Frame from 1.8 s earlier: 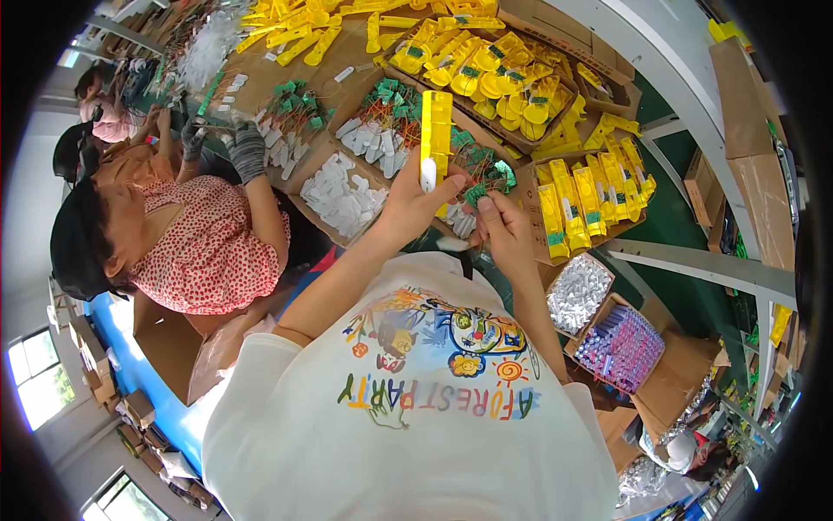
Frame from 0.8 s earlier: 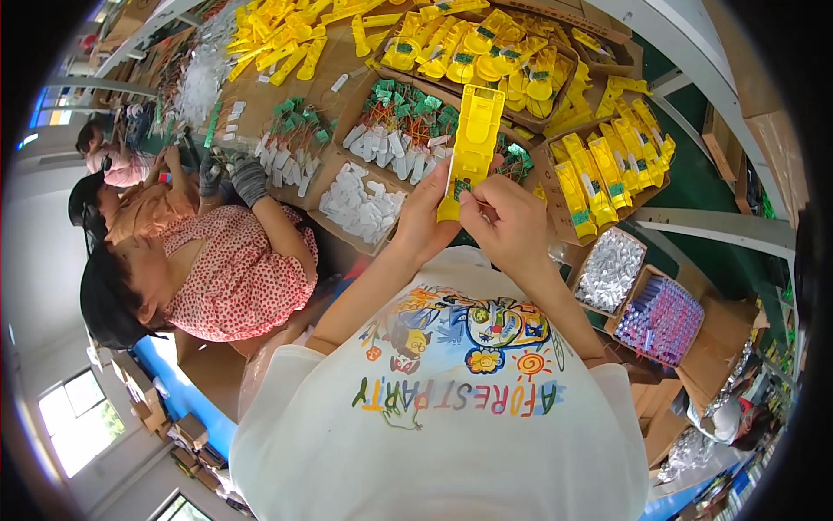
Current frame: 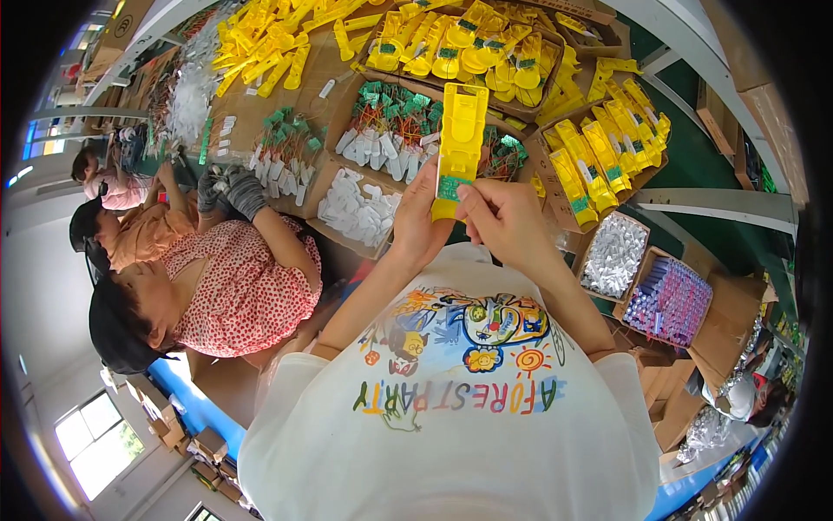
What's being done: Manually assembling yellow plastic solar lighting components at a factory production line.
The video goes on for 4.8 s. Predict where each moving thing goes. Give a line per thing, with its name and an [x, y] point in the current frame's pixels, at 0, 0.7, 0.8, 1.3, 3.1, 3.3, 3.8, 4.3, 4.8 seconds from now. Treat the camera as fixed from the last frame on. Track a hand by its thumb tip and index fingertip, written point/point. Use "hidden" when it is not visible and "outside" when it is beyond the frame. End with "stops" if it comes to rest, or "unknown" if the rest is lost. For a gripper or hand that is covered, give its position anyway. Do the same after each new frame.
yellow plastic housing: [459, 150] [458, 152] [457, 152] [465, 152] [478, 168] [484, 185] [439, 90] [455, 57] hidden
green circuit board with wired white tab: [453, 189] [452, 189] [453, 189] [459, 188] hidden hidden [445, 123] hidden hidden
yellow plastic housing: [342, 39] [342, 39] [342, 39] [342, 39] [342, 39] [342, 39] [342, 39] [349, 42] [303, 176]
left hand: [432, 164]/[464, 147] [429, 169]/[449, 148] [432, 173]/[445, 153] [449, 185]/[457, 155] [477, 207]/[464, 172] [475, 216]/[470, 188] [425, 130]/[419, 112] [368, 47]/[355, 55] [299, 181]/[325, 169]
right hand: [459, 196]/[466, 217] [460, 189]/[471, 210] [462, 190]/[472, 212] [460, 198]/[453, 185] [506, 113]/[493, 100] [498, 113]/[479, 124] [440, 37]/[437, 53] [445, 53]/[444, 47] [385, 201]/[383, 197]

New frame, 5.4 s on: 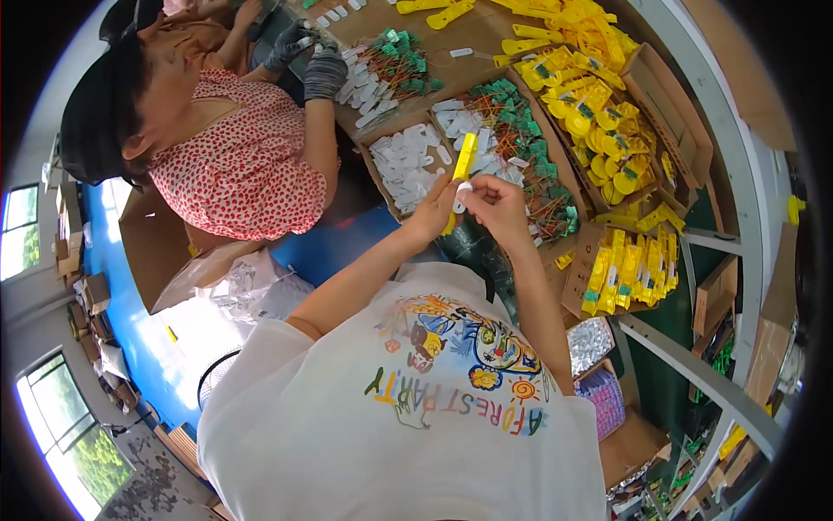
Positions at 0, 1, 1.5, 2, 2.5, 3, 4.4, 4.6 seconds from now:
yellow plastic housing: [461, 176] [463, 172] [473, 179] [570, 164] [556, 147] [557, 179] [579, 194] [585, 199]
small white plastic cover: [462, 198] [445, 185] [454, 189] [535, 183] [521, 169] [527, 177] [536, 190] [541, 193]
green circuit board with wired white tab: hidden hidden [551, 185] [560, 216] [555, 205] [567, 209] [536, 213] [548, 219]
left hand: [451, 176]/[461, 183] [443, 163]/[469, 175] [456, 168]/[480, 183] [555, 214]/[558, 185] [549, 198]/[549, 163] [545, 178]/[550, 169] [543, 208]/[562, 185] [549, 212]/[570, 195]
right hand: [463, 189]/[462, 193] [552, 175]/[557, 169] [553, 184]/[558, 181] [560, 232]/[569, 194] [550, 216]/[548, 205] [572, 222]/[557, 229] [539, 229]/[541, 245] [547, 224]/[546, 223]

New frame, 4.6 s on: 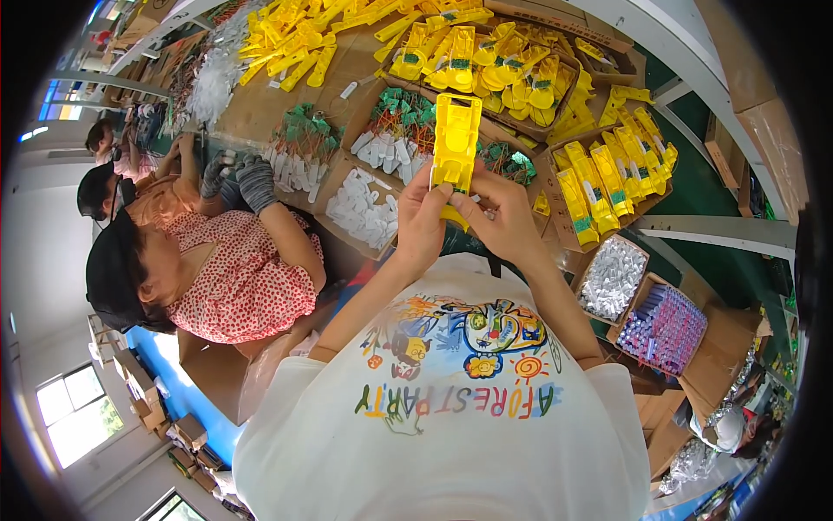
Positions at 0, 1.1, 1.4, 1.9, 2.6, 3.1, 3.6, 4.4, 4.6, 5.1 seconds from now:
yellow plastic housing: [454, 156] [455, 171] [486, 181] [487, 161] hidden hidden hidden hidden hidden hidden
small white plastic cover: [432, 176] [440, 194] [475, 218] [462, 190] hidden hidden hidden hidden hidden hidden
yellow plastic housing: [320, 65] [320, 65] [320, 65] [320, 65] [328, 59] [315, 157] [334, 222] [411, 195] [404, 218] [415, 206]
small white plastic cover: hidden hidden hidden hidden hidden hidden [383, 189] [405, 218] [412, 227] [418, 219]
left hand: [450, 187]/[463, 156] [469, 200]/[463, 174] [480, 222]/[473, 190] [486, 207]/[486, 192] [335, 79]/[332, 80] [315, 168]/[341, 155] [343, 215]/[355, 210] [417, 199]/[420, 189] [404, 217]/[424, 211] [433, 212]/[429, 198]
right hand: [455, 198]/[459, 196] [528, 155]/[520, 151] [514, 137]/[508, 162] [512, 123]/[478, 148] [498, 142]/[496, 133] [383, 206]/[381, 200] [389, 193]/[388, 198] [435, 223]/[440, 222] [461, 164]/[462, 170] [500, 161]/[499, 153]

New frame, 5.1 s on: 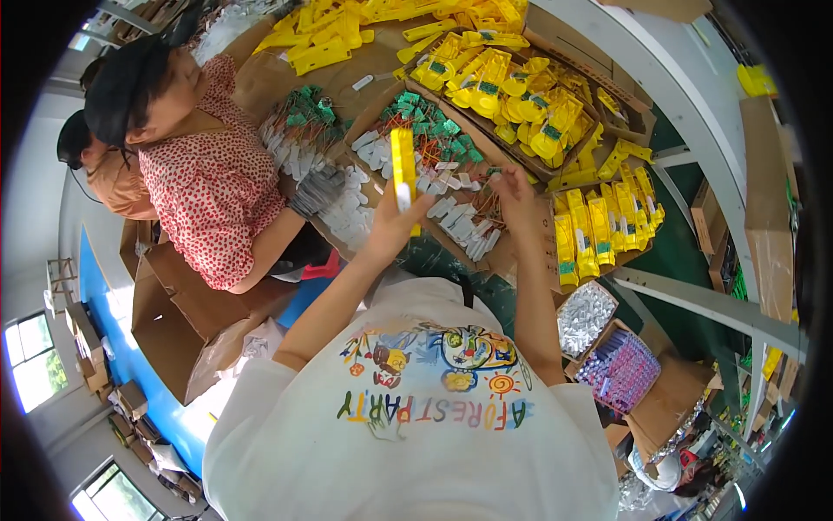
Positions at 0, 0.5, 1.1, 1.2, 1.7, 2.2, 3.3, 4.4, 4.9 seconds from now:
yellow plastic housing: [405, 176] [454, 123] [430, 109] [431, 127] [457, 150] [461, 153] [459, 112] [461, 135] [451, 136]
small white plastic cover: [404, 197] [448, 168] [432, 164] [426, 147] [438, 171] [438, 171] hidden hidden hidden
green circuit board with wired white tab: [495, 173] [484, 175] [464, 168] [472, 164] [452, 182] [447, 187] [448, 167] [448, 173] [438, 167]
left hand: [420, 191]/[421, 184] [471, 178]/[460, 145] [451, 162]/[437, 133] [443, 143]/[444, 140] [436, 160]/[465, 150] [440, 164]/[471, 153] [443, 160]/[463, 138] [439, 148]/[475, 154] [428, 153]/[460, 154]
right hand: [495, 174]/[496, 168] [491, 170]/[479, 164] [468, 172]/[465, 184] [480, 166]/[477, 178] [460, 190]/[468, 199] [451, 194]/[462, 202] [446, 174]/[445, 171] [452, 183]/[450, 190] [439, 181]/[444, 167]

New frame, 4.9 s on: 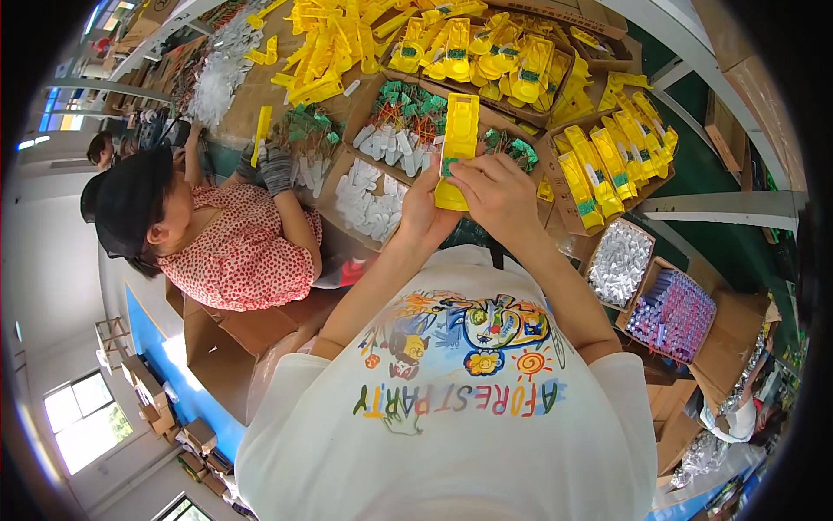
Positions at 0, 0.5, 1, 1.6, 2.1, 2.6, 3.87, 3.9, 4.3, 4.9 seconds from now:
yellow plastic housing: [458, 150] [460, 150] [460, 155] [465, 158] [469, 166] [476, 170] [470, 138] [470, 139] [468, 147] [480, 154]
green circuit board with wired white tab: [450, 168] [457, 173] [450, 172] [454, 179] [459, 185] [464, 189] [473, 173] [474, 172] [470, 175] [480, 175]
right hand: [456, 183]/[457, 169] [467, 194]/[455, 180] [456, 188]/[458, 176] [463, 195]/[462, 185] [474, 209]/[466, 192] [472, 217]/[470, 202] [472, 176]/[472, 165] [471, 177]/[471, 168] [466, 177]/[477, 179] [473, 177]/[483, 189]

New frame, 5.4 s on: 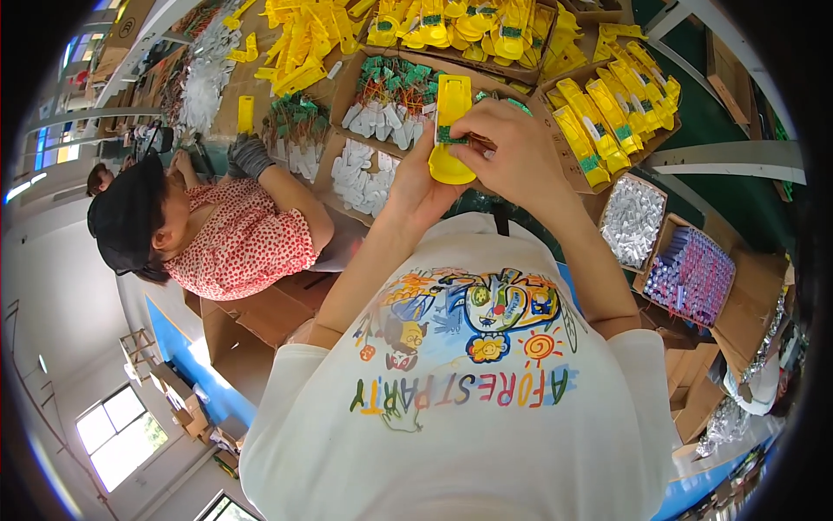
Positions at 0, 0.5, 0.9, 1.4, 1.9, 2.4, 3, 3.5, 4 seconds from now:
yellow plastic housing: [452, 125] [452, 131] [448, 126] [387, 106] [445, 117] [481, 153] hidden hidden hidden
small white plastic cover: hidden hidden hidden [380, 125] [441, 156] [464, 184] hidden hidden hidden
green circuit board with wired white tab: [449, 135] [445, 139] [442, 143] [396, 130] hidden hidden hidden hidden hidden
left hand: [428, 122]/[462, 113] [427, 128]/[461, 118] [416, 133]/[457, 121] [370, 117]/[403, 108] [463, 163]/[451, 132] [475, 190]/[479, 155] [441, 72]/[453, 76] unknown
right hand: [462, 147]/[466, 134] [462, 146]/[459, 143] [454, 156]/[453, 145] [551, 122]/[518, 119] [533, 77]/[514, 63] [498, 72]/[489, 95] outside [573, 22]/[582, 15] [569, 41]/[571, 32]

